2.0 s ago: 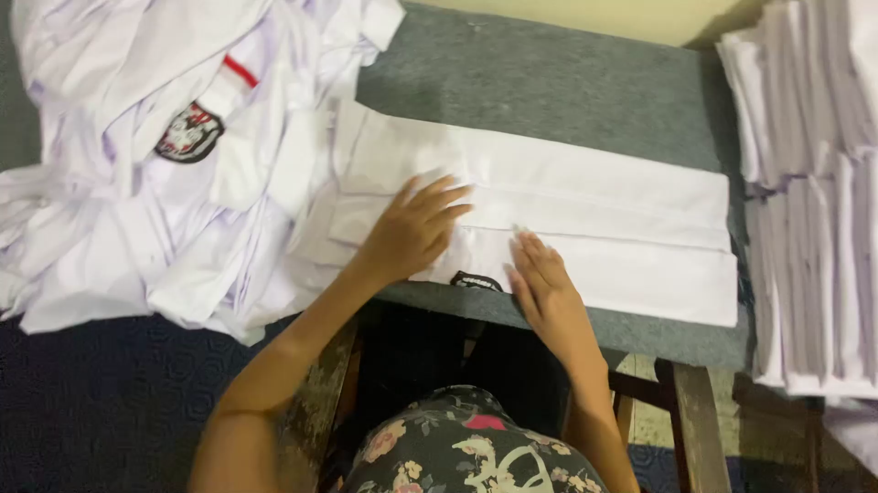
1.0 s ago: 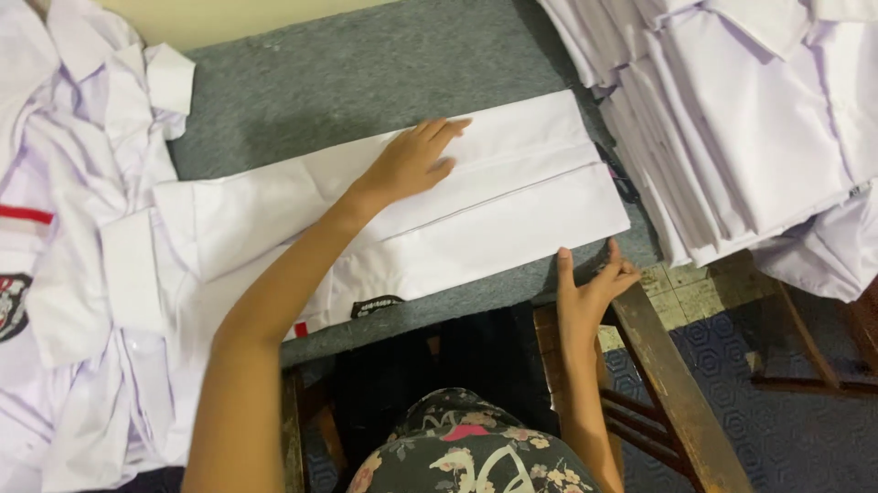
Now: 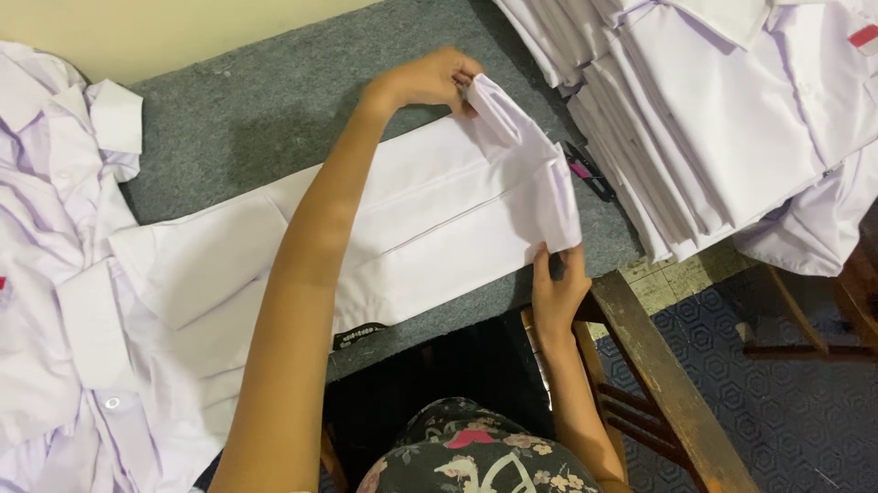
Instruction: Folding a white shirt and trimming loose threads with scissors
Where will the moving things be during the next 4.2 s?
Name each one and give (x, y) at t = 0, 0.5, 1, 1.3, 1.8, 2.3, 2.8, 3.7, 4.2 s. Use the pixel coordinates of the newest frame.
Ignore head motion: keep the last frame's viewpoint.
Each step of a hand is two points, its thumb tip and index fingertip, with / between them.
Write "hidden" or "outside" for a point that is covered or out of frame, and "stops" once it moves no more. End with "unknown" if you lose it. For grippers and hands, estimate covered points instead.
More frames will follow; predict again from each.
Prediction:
white collared shirt with badge: (343, 251) (323, 260) (316, 259) (315, 260) (307, 261) (304, 266) (299, 267) (304, 266) (296, 267)
left hand: (467, 116)/(482, 108) (429, 106)/(460, 106) (459, 129)/(474, 104) (450, 113)/(461, 100) (483, 198)/(485, 155) (399, 149)/(397, 118) (344, 139)/(368, 90) (421, 158)/(410, 172) (333, 141)/(337, 81)
right hand: (544, 247)/(555, 238) (517, 263)/(493, 254) (494, 270)/(480, 244) (507, 271)/(481, 245) (473, 240)/(483, 202) (459, 236)/(449, 200) (446, 233)/(440, 202) stops

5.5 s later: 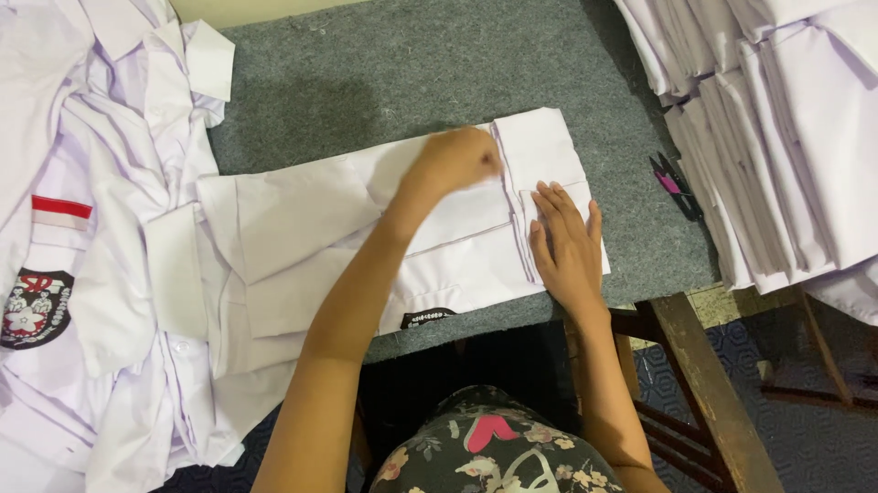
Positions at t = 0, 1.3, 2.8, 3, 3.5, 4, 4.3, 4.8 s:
left hand: (495, 168)/(499, 173) (526, 164)/(541, 133) (512, 170)/(556, 159) (514, 169)/(558, 157) (579, 172)/(584, 138) (581, 162)/(583, 123) stops
right hand: (530, 222)/(533, 198) (530, 210)/(532, 204) (506, 216)/(516, 218) (501, 233)/(507, 224) (621, 236)/(616, 227) (548, 249)/(559, 203) (586, 334)/(591, 359) (547, 325)/(536, 313)

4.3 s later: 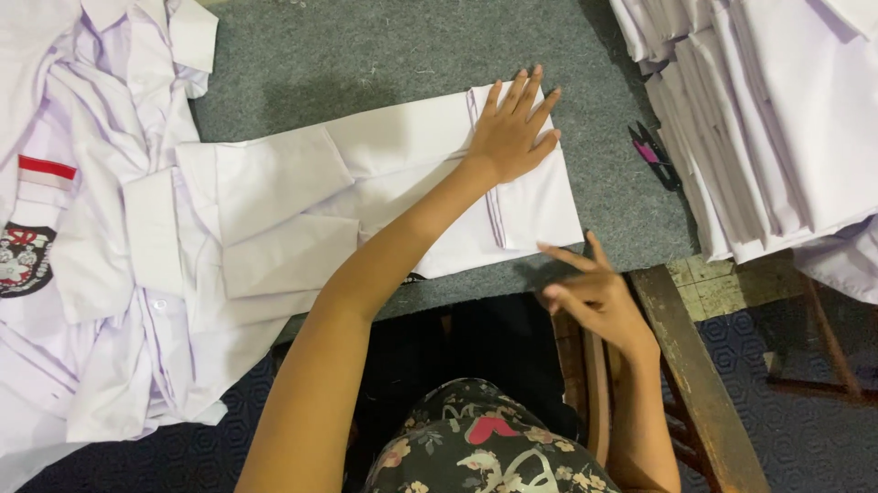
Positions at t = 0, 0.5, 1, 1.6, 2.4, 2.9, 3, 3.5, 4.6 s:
white collared shirt with badge: (364, 201) (366, 197) (365, 195) (370, 194) (445, 193) (370, 201) (368, 201) (369, 201) (378, 184)
left hand: (559, 132)/(558, 88) (560, 131)/(558, 88) (549, 120)/(548, 92) (558, 180)/(542, 130) (602, 161)/(607, 105) (289, 207)/(325, 170) (271, 206)/(301, 172) (269, 235)/(300, 205) (263, 215)/(260, 210)
right hand: (548, 293)/(556, 320) (514, 287)/(503, 275) (575, 258)/(540, 271) (574, 149)/(555, 139) (566, 146)/(587, 87) (306, 214)/(310, 158) (282, 220)/(291, 172) (279, 215)/(298, 173) (487, 153)/(523, 168)

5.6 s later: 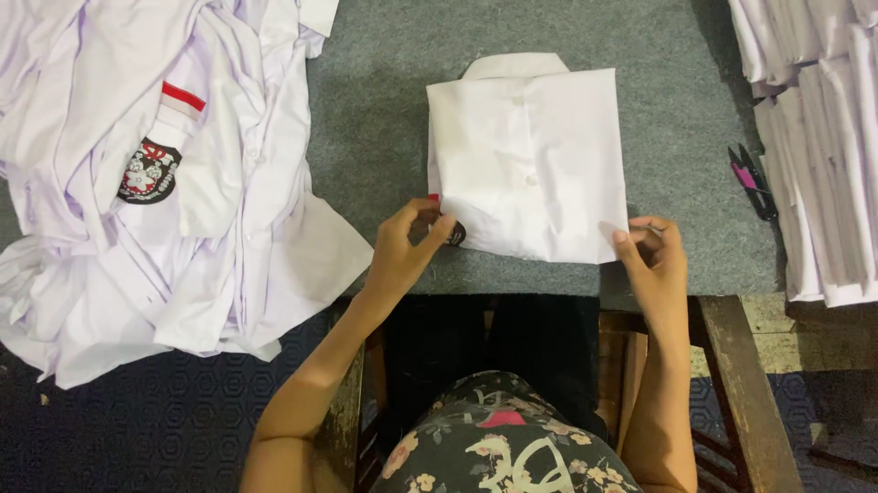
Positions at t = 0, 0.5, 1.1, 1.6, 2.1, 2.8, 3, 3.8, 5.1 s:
left hand: (453, 220)/(446, 210) (434, 242)/(411, 218) (436, 257)/(416, 227) (520, 138)/(516, 97) (483, 133)/(462, 94) (434, 260)/(419, 236) (430, 256)/(415, 236) (409, 278)/(395, 248) (531, 126)/(525, 88)
right hand: (618, 234)/(635, 223) (619, 233)/(633, 229) (610, 254)/(628, 248) (540, 133)/(546, 98) (498, 131)/(490, 89) (437, 129)/(431, 97) (438, 130)/(432, 99) (437, 130)/(429, 97) (523, 275)/(511, 236)

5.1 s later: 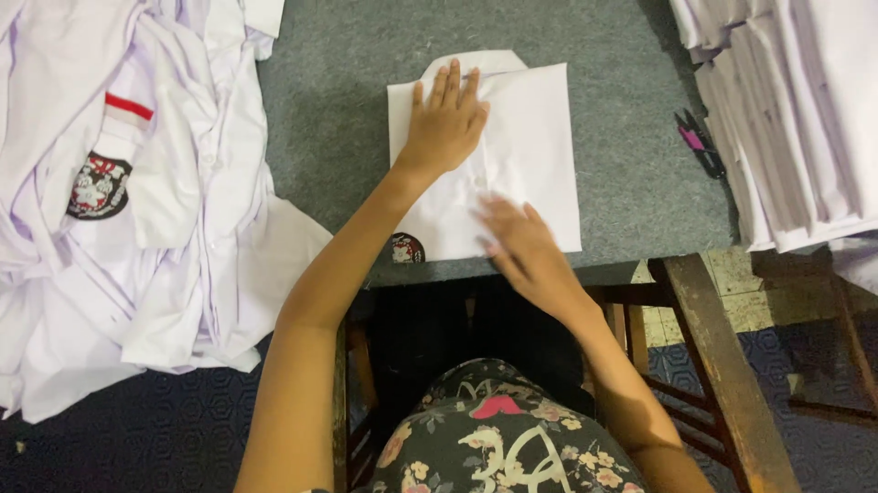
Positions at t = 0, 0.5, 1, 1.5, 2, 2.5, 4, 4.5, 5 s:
white collared shirt with badge: (484, 162) (488, 163) (488, 156) (485, 161) (326, 121) (474, 145) (486, 162) (495, 161) (498, 160)
left hand: (484, 105)/(474, 69) (555, 104)/(564, 72) (546, 82)/(557, 40) (424, 172)/(407, 199) (329, 46)/(297, 47) (566, 127)/(559, 115) (399, 78)/(399, 89) (396, 91)/(397, 89) (403, 90)/(398, 85)
right hand: (487, 248)/(473, 212) (582, 232)/(591, 216) (594, 223)/(601, 205) (581, 217)/(578, 211) (591, 224)/(584, 218) (606, 219)/(598, 207) (585, 226)/(580, 227) (571, 69)/(575, 88) (564, 70)/(575, 65)

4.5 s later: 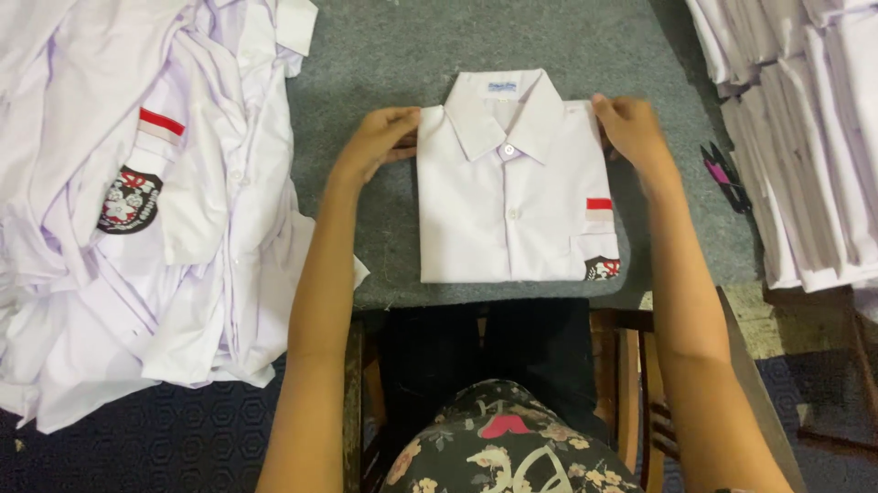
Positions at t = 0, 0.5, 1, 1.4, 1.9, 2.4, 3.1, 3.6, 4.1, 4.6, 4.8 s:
left hand: (421, 115)/(421, 112) (427, 114)/(421, 107) (417, 112)/(417, 105) (453, 129)/(474, 101) (423, 119)/(441, 106) (423, 124)/(435, 110) (422, 121)/(437, 108) (422, 119)/(438, 110) (427, 122)/(427, 118) (430, 112)/(430, 116) (429, 114)/(429, 118)
right hand: (595, 98)/(596, 116) (588, 100)/(598, 94) (585, 104)/(591, 94) (497, 143)/(490, 115) (475, 182)/(475, 140) (418, 273)/(417, 250) (492, 91)/(491, 88) (543, 44)/(537, 62) (571, 251)/(578, 213) (539, 290)/(545, 256) (529, 301)/(527, 310)

